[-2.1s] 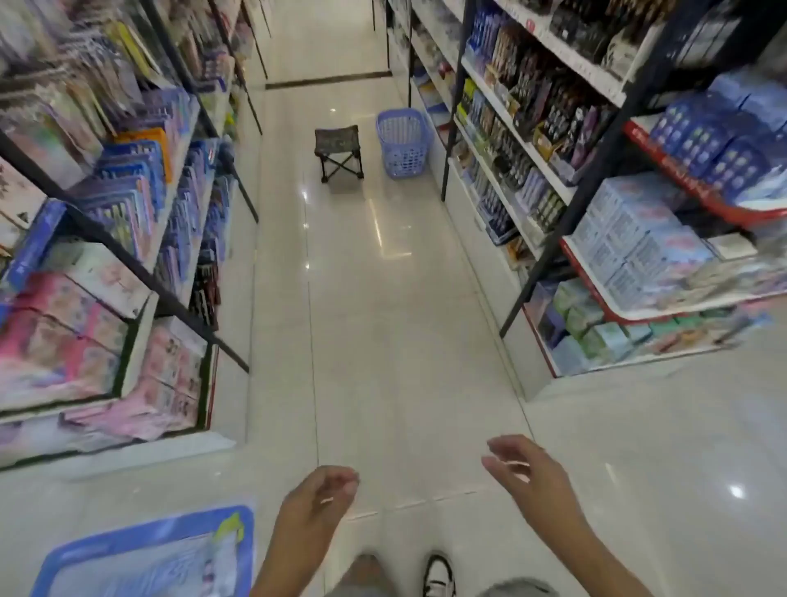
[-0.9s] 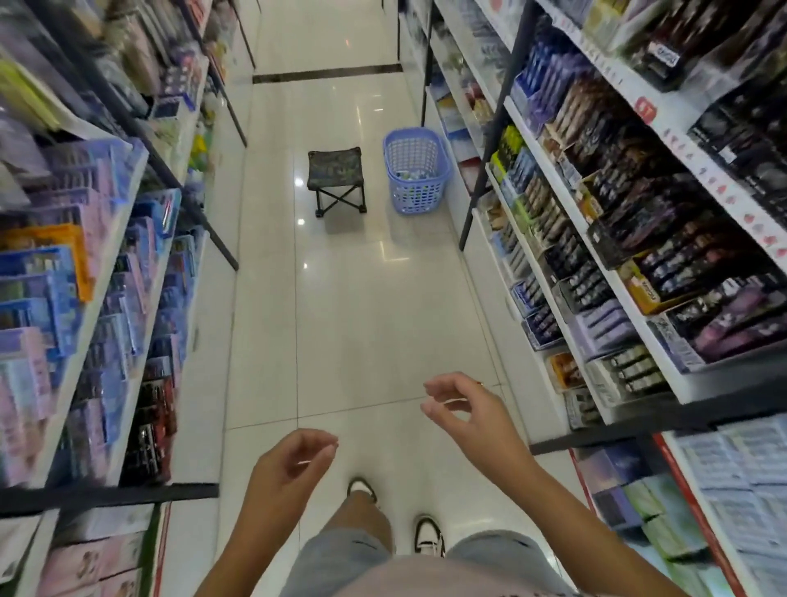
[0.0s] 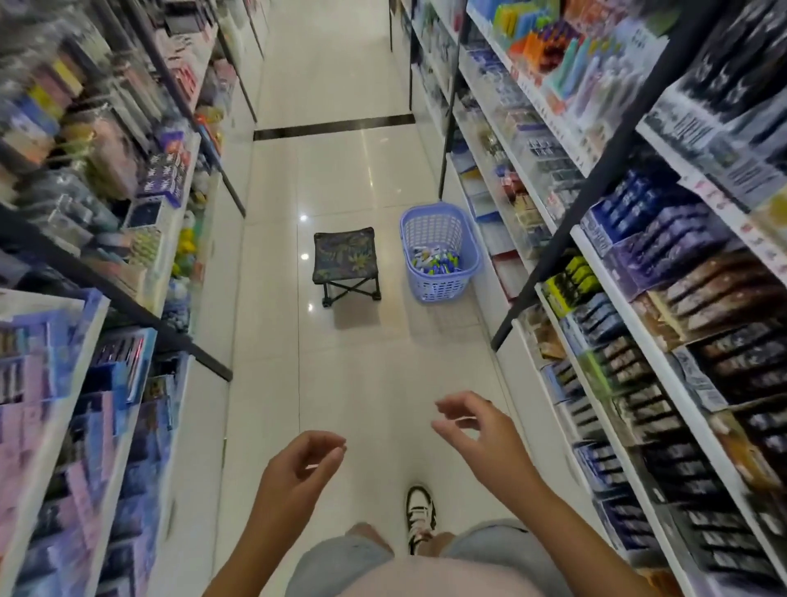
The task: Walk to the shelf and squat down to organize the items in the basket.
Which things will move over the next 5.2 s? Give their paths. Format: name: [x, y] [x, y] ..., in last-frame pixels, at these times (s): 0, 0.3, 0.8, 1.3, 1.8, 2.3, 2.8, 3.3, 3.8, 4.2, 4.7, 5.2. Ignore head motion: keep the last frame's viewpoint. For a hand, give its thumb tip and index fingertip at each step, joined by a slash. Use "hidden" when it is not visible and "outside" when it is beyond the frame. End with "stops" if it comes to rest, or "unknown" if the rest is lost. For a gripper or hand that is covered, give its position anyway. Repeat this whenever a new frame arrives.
left hand: [340, 454]/[344, 450] [330, 338]/[334, 333] [354, 175]/[357, 169] [403, 120]/[403, 119] [428, 136]/[429, 132] [441, 223]/[439, 226] [433, 254]/[430, 252] [444, 241]/[443, 244] [446, 266]/[455, 267] [437, 256]/[442, 255] [432, 263]/[443, 266] [453, 268]/[460, 268]
right hand: [434, 422]/[434, 407] [399, 300]/[401, 290] [402, 216]/[403, 209] [433, 124]/[436, 121] [446, 171]/[451, 177] [447, 251]/[456, 261] [456, 259]/[463, 275] [416, 245]/[420, 250] [452, 276]/[463, 282] [450, 270]/[455, 275] [442, 266]/[441, 271] [429, 258]/[434, 264]

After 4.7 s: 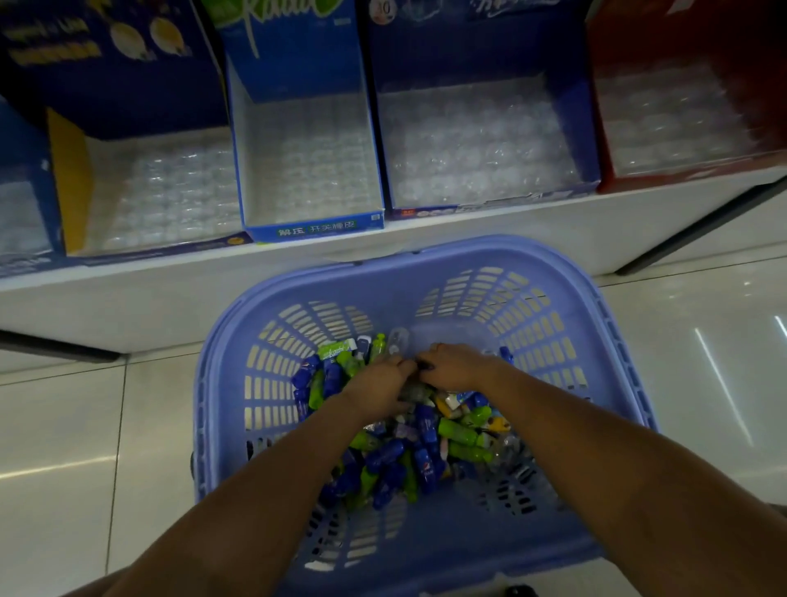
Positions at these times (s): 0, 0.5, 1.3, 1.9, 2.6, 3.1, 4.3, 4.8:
left hand: [410, 403]/[413, 368] [433, 339]/[424, 319] [401, 408]/[388, 414] [404, 491]/[408, 432] [349, 508]/[341, 502] [328, 405]/[341, 369] [377, 354]/[376, 332] [383, 349]/[370, 332]
right hand: [416, 370]/[418, 373] [401, 413]/[404, 394] [507, 447]/[510, 450] [485, 405]/[490, 416] [395, 477]/[375, 479] [400, 438]/[405, 428] [399, 369]/[413, 350] [399, 367]/[403, 371]

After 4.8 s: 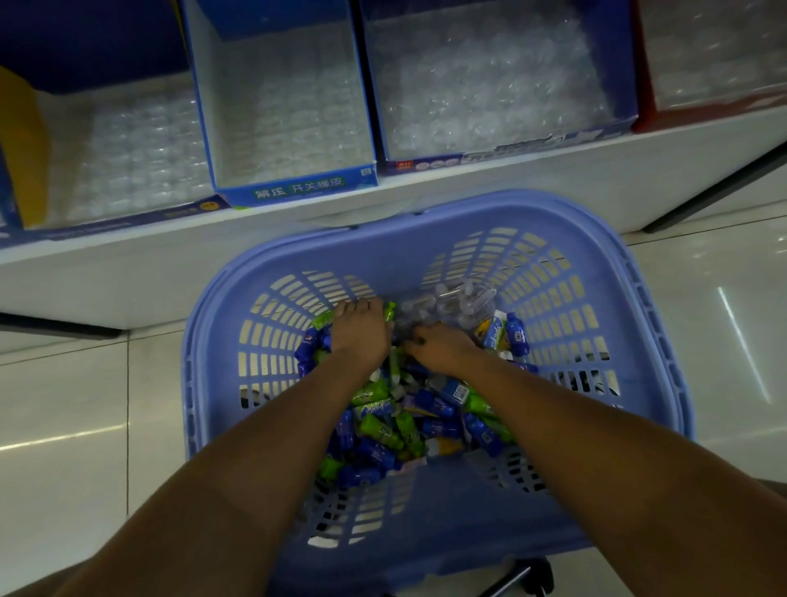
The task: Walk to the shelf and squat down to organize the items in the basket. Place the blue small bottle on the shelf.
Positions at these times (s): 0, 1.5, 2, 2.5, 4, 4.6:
small blue bottle: hidden hidden hidden hidden [502, 403] [602, 228]
left hand: [387, 320]/[374, 302] [419, 349]/[420, 325] [424, 331]/[398, 326] [436, 329]/[427, 332] [443, 420]/[423, 422] [592, 266]/[579, 276]
right hand: [405, 339]/[410, 341] [464, 336]/[488, 312] [427, 359]/[427, 345] [434, 391]/[431, 365] [503, 420]/[489, 406] [632, 246]/[596, 185]

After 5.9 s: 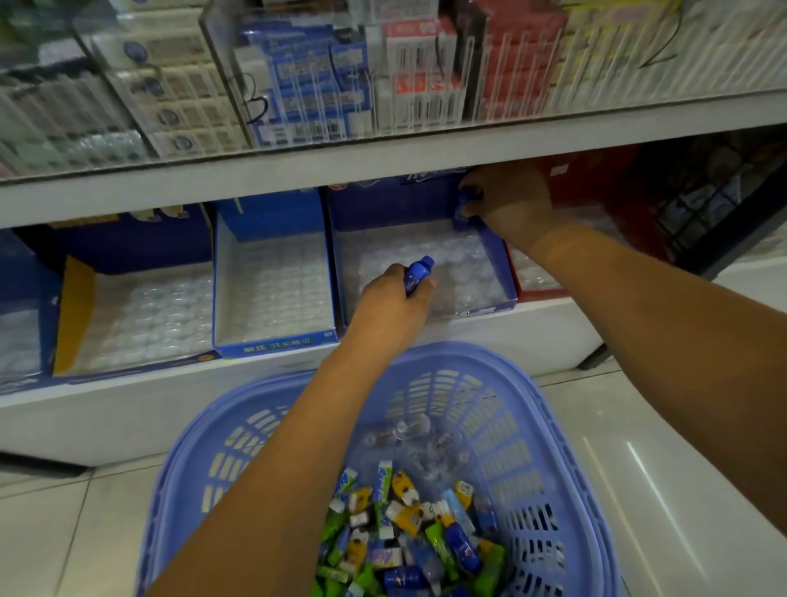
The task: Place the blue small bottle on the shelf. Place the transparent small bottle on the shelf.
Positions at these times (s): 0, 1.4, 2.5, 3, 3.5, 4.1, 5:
small blue bottle: [416, 276] [449, 202] [441, 210] stops
small transparent bottle: hidden hidden hidden hidden hidden [553, 270] [516, 200]
small transparent bottle: hidden hidden hidden hidden hidden [482, 307] [555, 289]
left hand: [429, 271]/[417, 288] [443, 320]/[428, 272] [414, 422]/[412, 436] unknown
right hand: [466, 205]/[467, 191] [457, 198]/[452, 184] [450, 387]/[453, 402] unknown

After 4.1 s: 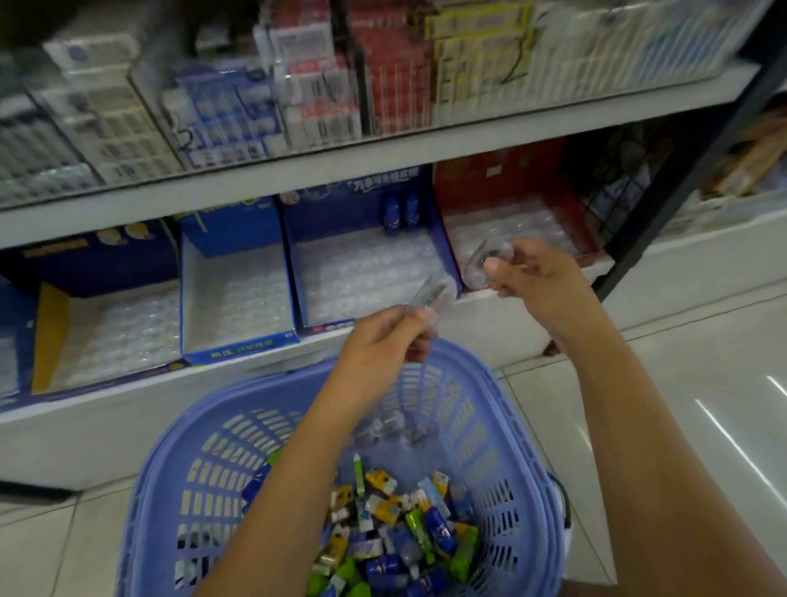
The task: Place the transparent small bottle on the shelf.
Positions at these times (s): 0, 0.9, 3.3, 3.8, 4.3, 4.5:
small transparent bottle: [486, 261] [457, 202] stops
small transparent bottle: [429, 300] [498, 280] [479, 200] stops
left hand: [424, 311]/[435, 332] [511, 274]/[478, 282] [382, 411]/[382, 419] [355, 445]/[358, 431] [360, 448]/[350, 437] [354, 448]/[344, 447]
right hand: [486, 261]/[487, 262] [462, 197]/[449, 173] [403, 367]/[422, 371] [416, 438]/[415, 422] [407, 455]/[412, 451] [371, 422]/[375, 422]

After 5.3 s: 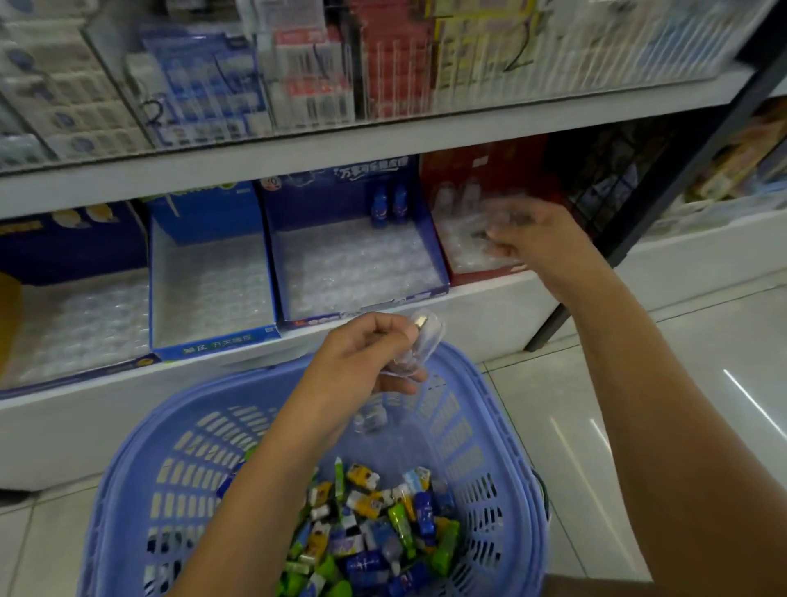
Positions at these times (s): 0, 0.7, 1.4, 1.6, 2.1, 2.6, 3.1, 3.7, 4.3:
small transparent bottle: [484, 228] [448, 214] stops
small transparent bottle: [414, 346] [399, 334] [449, 246] [500, 199] [476, 215] stops
small transparent bottle: hidden hidden hidden hidden hidden hidden hidden [374, 431] [376, 381]
small transparent bottle: hidden hidden hidden hidden hidden hidden hidden [343, 431] [341, 408]
left hand: [410, 328]/[418, 334] [399, 330]/[399, 334] [449, 247]/[435, 237] [490, 275]/[486, 242] [516, 306]/[502, 245] [455, 326]/[440, 352] [342, 441]/[350, 457] [353, 425]/[351, 434] [341, 391]/[358, 394]
right hand: [487, 231]/[480, 211] [454, 213]/[440, 185] [454, 260]/[428, 227] [500, 208]/[496, 174] [481, 216]/[477, 184] [450, 283]/[457, 277] [396, 430]/[398, 426] [375, 431]/[379, 425] [369, 395]/[373, 372]

